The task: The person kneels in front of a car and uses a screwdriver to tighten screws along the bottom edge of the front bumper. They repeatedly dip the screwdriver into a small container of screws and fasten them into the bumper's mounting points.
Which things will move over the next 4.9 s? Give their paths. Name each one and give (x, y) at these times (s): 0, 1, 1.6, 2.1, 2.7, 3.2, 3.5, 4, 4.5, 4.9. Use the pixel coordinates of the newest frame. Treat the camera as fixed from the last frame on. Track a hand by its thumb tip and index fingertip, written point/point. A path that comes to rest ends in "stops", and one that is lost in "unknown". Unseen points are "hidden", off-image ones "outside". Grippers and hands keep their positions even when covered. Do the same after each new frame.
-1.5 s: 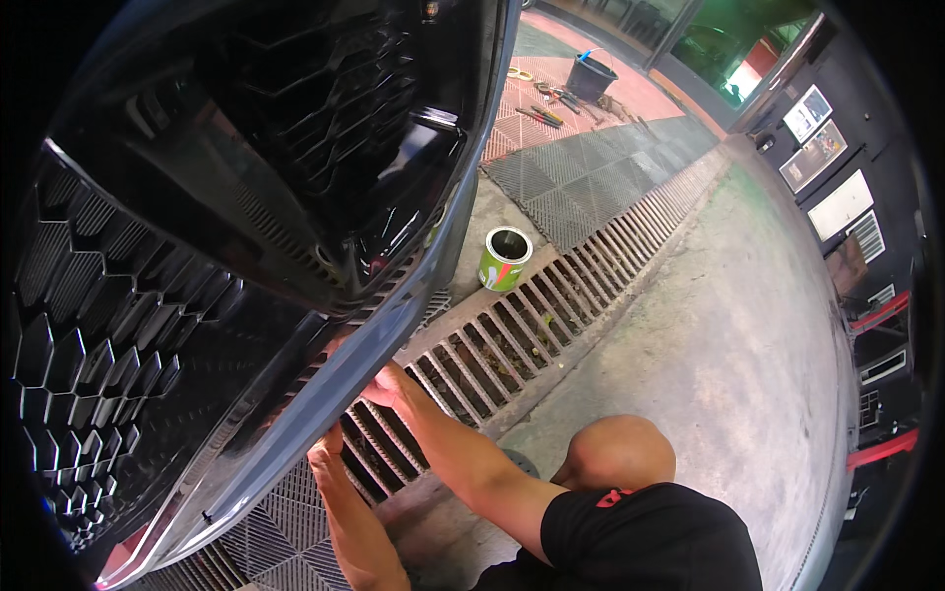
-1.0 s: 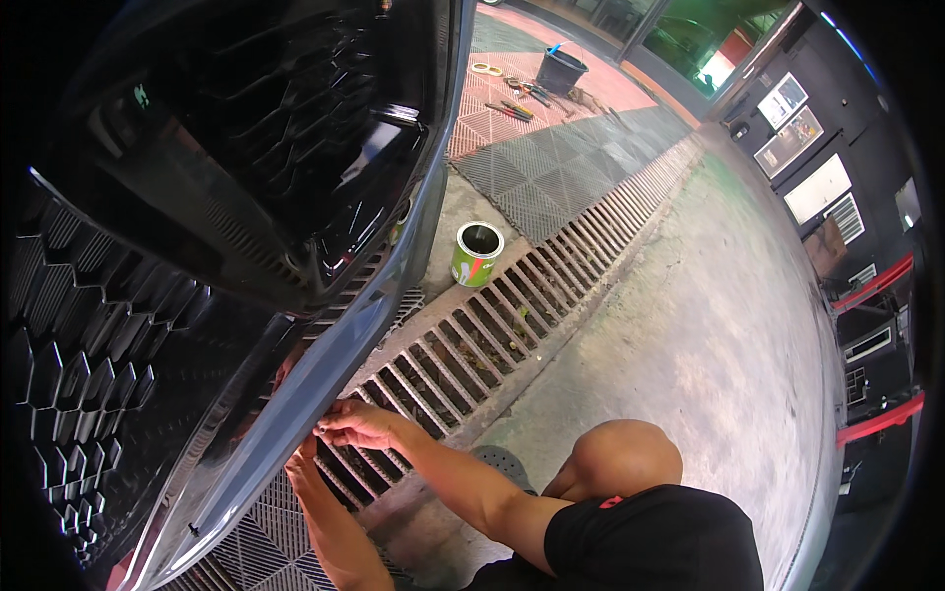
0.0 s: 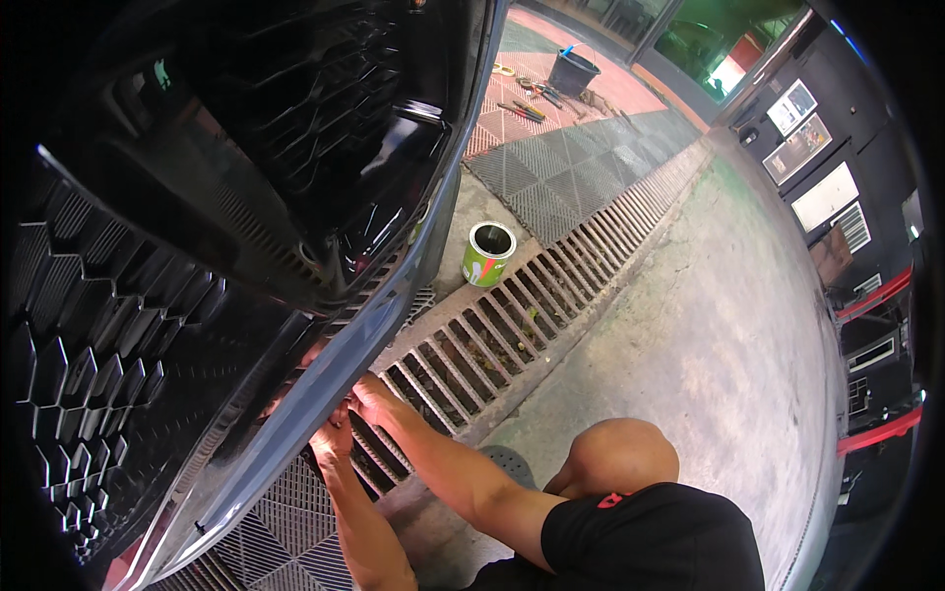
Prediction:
green tin can of screws: (489, 254) (489, 254) (489, 254) (489, 254) (489, 254) (489, 254) (489, 254) (489, 254) (487, 256) (452, 366)
small metal screwdriver tool: (349, 400) hidden (348, 422) (344, 419) (340, 417) (341, 411) (341, 419) (368, 415) hidden hidden
left hand: (307, 396)/(317, 400) (306, 391)/(314, 398) (307, 385)/(316, 396) (303, 384)/(311, 379) (298, 374)/(307, 376) (296, 379)/(307, 374) (298, 386)/(309, 385) (329, 374)/(345, 383) (429, 382)/(436, 399) (454, 362)/(436, 371)
right hand: (336, 369)/(333, 378) (396, 407)/(395, 413) (417, 417)/(416, 423) (420, 418)/(418, 424) (418, 419)/(416, 426) (409, 419)/(407, 424) (423, 402)/(421, 410) (519, 235)/(524, 232) (511, 248)/(502, 256) (474, 361)/(462, 362)

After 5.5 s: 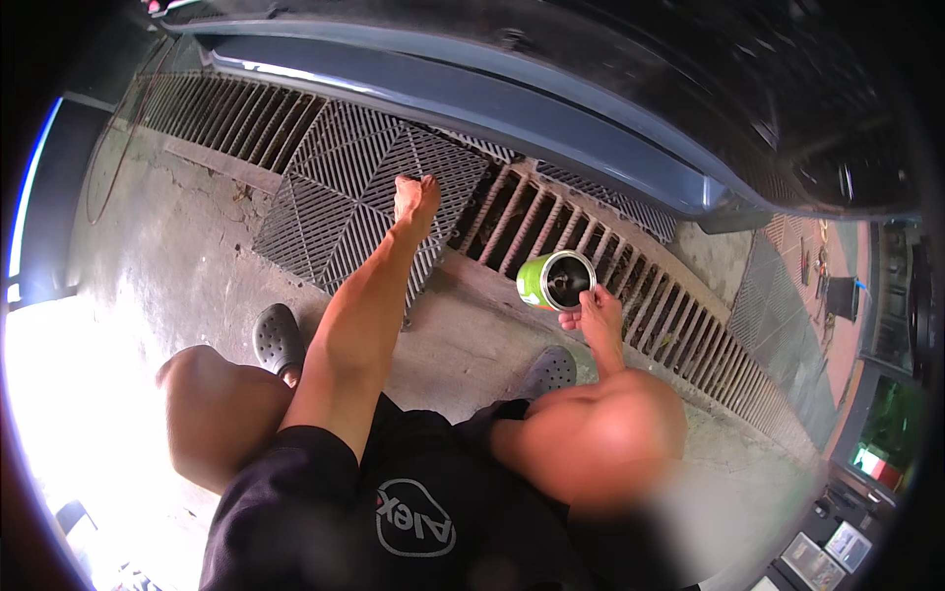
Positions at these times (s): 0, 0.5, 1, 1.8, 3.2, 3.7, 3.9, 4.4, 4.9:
small metal screwdriver tool: hidden hidden hidden hidden (369, 153) (427, 139) (438, 141) (441, 143) (481, 164)
left hand: (424, 183)/(416, 193) (358, 160)/(353, 169) (339, 157)/(341, 158) (280, 174)/(282, 176) (373, 161)/(379, 154) (429, 140)/(429, 147) (448, 144)/(450, 152) (445, 143)/(445, 146) (461, 146)/(467, 149)
right hand: (584, 292)/(577, 295) (589, 307)/(600, 312) (473, 243)/(487, 250) (345, 194)/(353, 195) (496, 126)/(487, 98) (491, 121)/(487, 113) (483, 124)/(478, 124) (484, 120)/(468, 118) (504, 135)/(482, 132)

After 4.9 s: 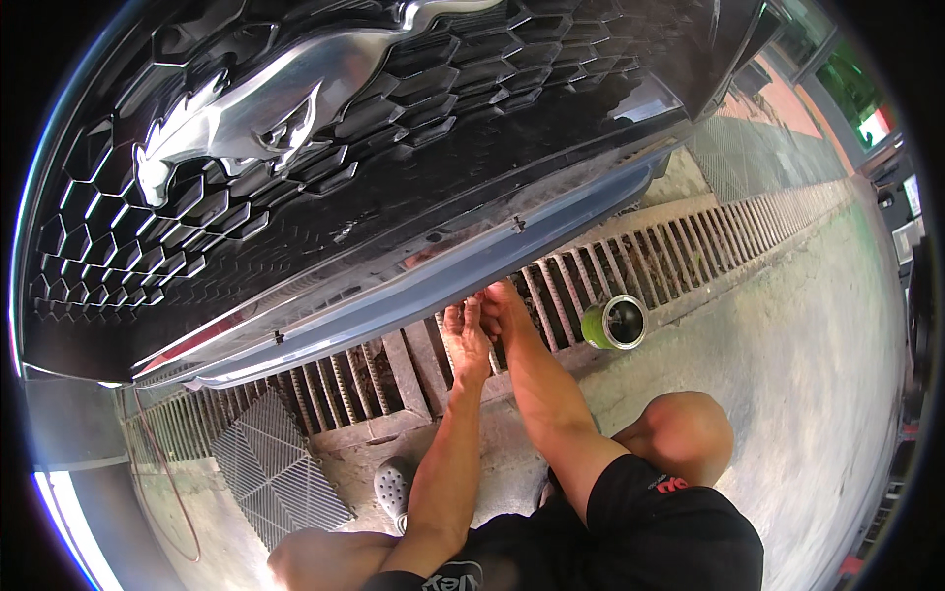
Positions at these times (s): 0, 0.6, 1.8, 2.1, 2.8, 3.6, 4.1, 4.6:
small metal screwdriver tool: (478, 298) hidden (469, 301) (456, 307) hidden hidden (505, 285) hidden
left hand: (462, 303)/(466, 300) (459, 301)/(463, 301) (478, 302)/(477, 300) (461, 311)/(465, 304) (414, 300)/(412, 288) (482, 258)/(486, 255) (474, 289)/(484, 279) (406, 307)/(414, 308)
right hand: (465, 263)/(448, 276) (458, 262)/(439, 284) (452, 272)/(447, 280) (450, 274)/(447, 283) (451, 271)/(440, 265) (506, 274)/(494, 271) (514, 269)/(503, 269) (472, 265)/(460, 263)

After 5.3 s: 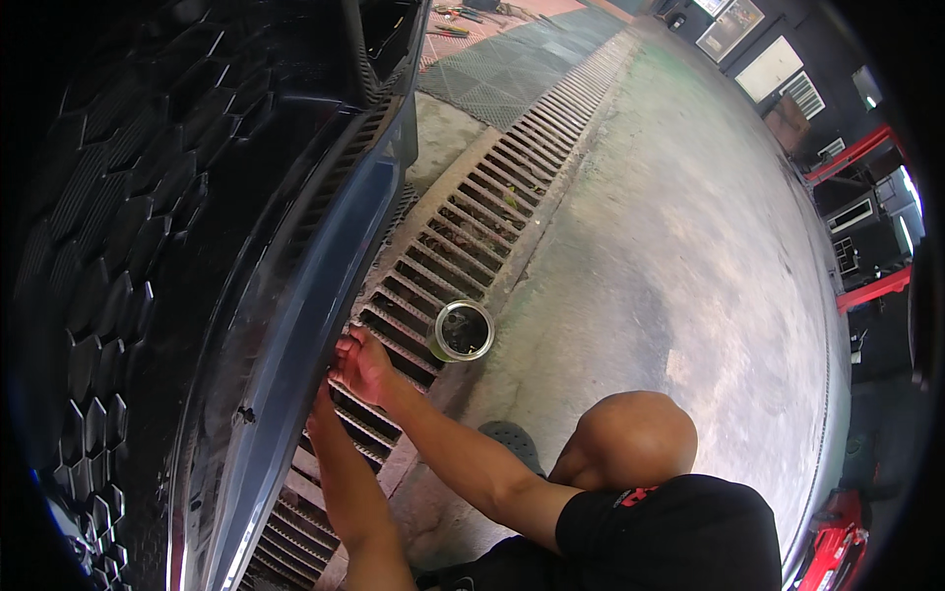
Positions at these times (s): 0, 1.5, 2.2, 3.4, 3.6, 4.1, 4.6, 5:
left hand: (287, 366)/(292, 351) (311, 416)/(329, 425) (314, 408)/(336, 416) (314, 406)/(331, 414) (320, 406)/(333, 411) (319, 419)/(327, 417) (323, 400)/(323, 391) (332, 407)/(331, 397)
right hand: (347, 328)/(329, 338) (287, 382)/(280, 392) (293, 381)/(292, 393) (293, 370)/(285, 388) (299, 370)/(296, 392) (301, 369)/(295, 390) (312, 370)/(302, 383) (315, 370)/(303, 383)

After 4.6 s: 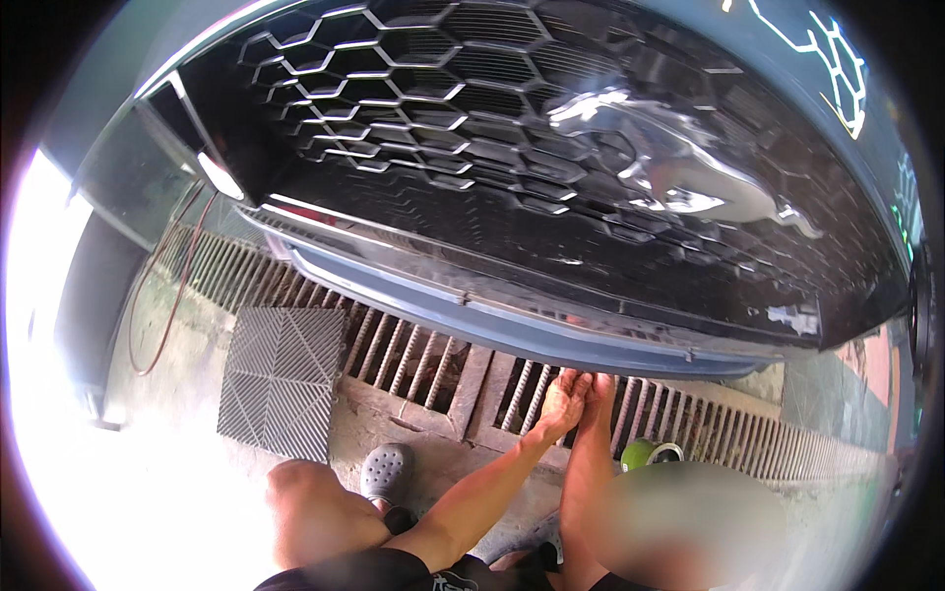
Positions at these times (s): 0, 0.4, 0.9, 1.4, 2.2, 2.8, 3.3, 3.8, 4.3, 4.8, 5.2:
left hand: (588, 376)/(591, 373) (582, 385)/(589, 382) (593, 380)/(597, 375) (579, 370)/(579, 373) (580, 376)/(582, 380) (583, 372)/(588, 374) (554, 355)/(558, 350) (549, 335)/(554, 331) (547, 346)/(556, 345) (563, 368)/(567, 367) (585, 372)/(580, 383)
right hand: (603, 358)/(586, 351) (602, 360)/(585, 351) (612, 356)/(594, 345) (604, 346)/(589, 341) (597, 339)/(584, 341) (599, 339)/(585, 343) (612, 344)/(602, 332) (610, 347)/(605, 335) (598, 345)/(595, 336) (599, 344)/(588, 342) (592, 344)/(579, 344)

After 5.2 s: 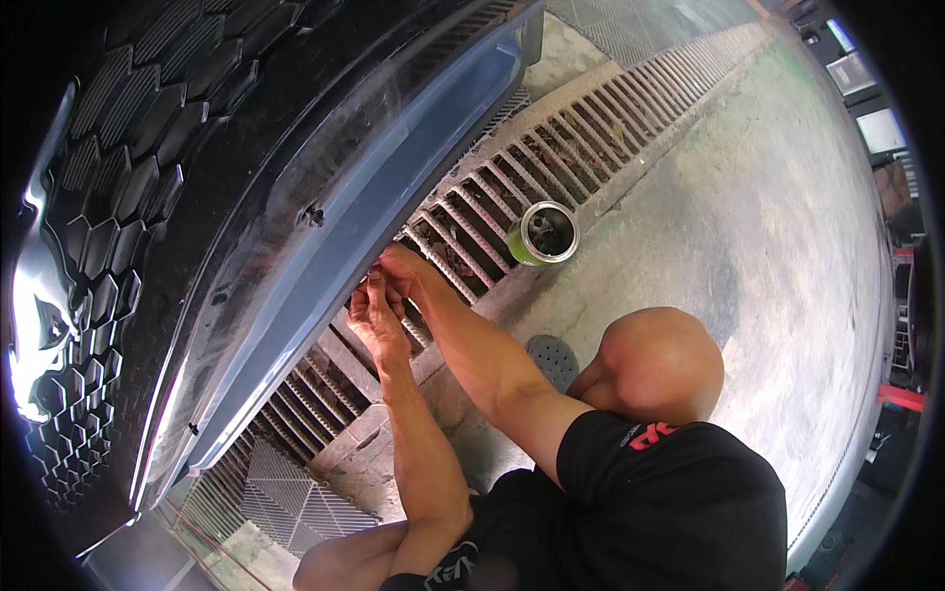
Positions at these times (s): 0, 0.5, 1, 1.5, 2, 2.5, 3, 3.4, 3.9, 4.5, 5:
left hand: (373, 272)/(383, 283) (386, 264)/(389, 265) (386, 263)/(387, 260) (362, 285)/(363, 281) (320, 297)/(321, 277) (314, 283)/(324, 262) (313, 271)/(320, 254) (337, 282)/(343, 273) (369, 273)/(377, 272) (389, 279)/(383, 269) (377, 281)/(383, 271)
right hand: (356, 243)/(349, 257) (362, 228)/(354, 241) (361, 227)/(354, 241) (358, 228)/(347, 231) (355, 236)/(344, 232) (362, 237)/(355, 233) (358, 241)/(352, 236) (354, 248)/(347, 245) (361, 239)/(354, 246) (376, 245)/(377, 260) (403, 229)/(394, 232)

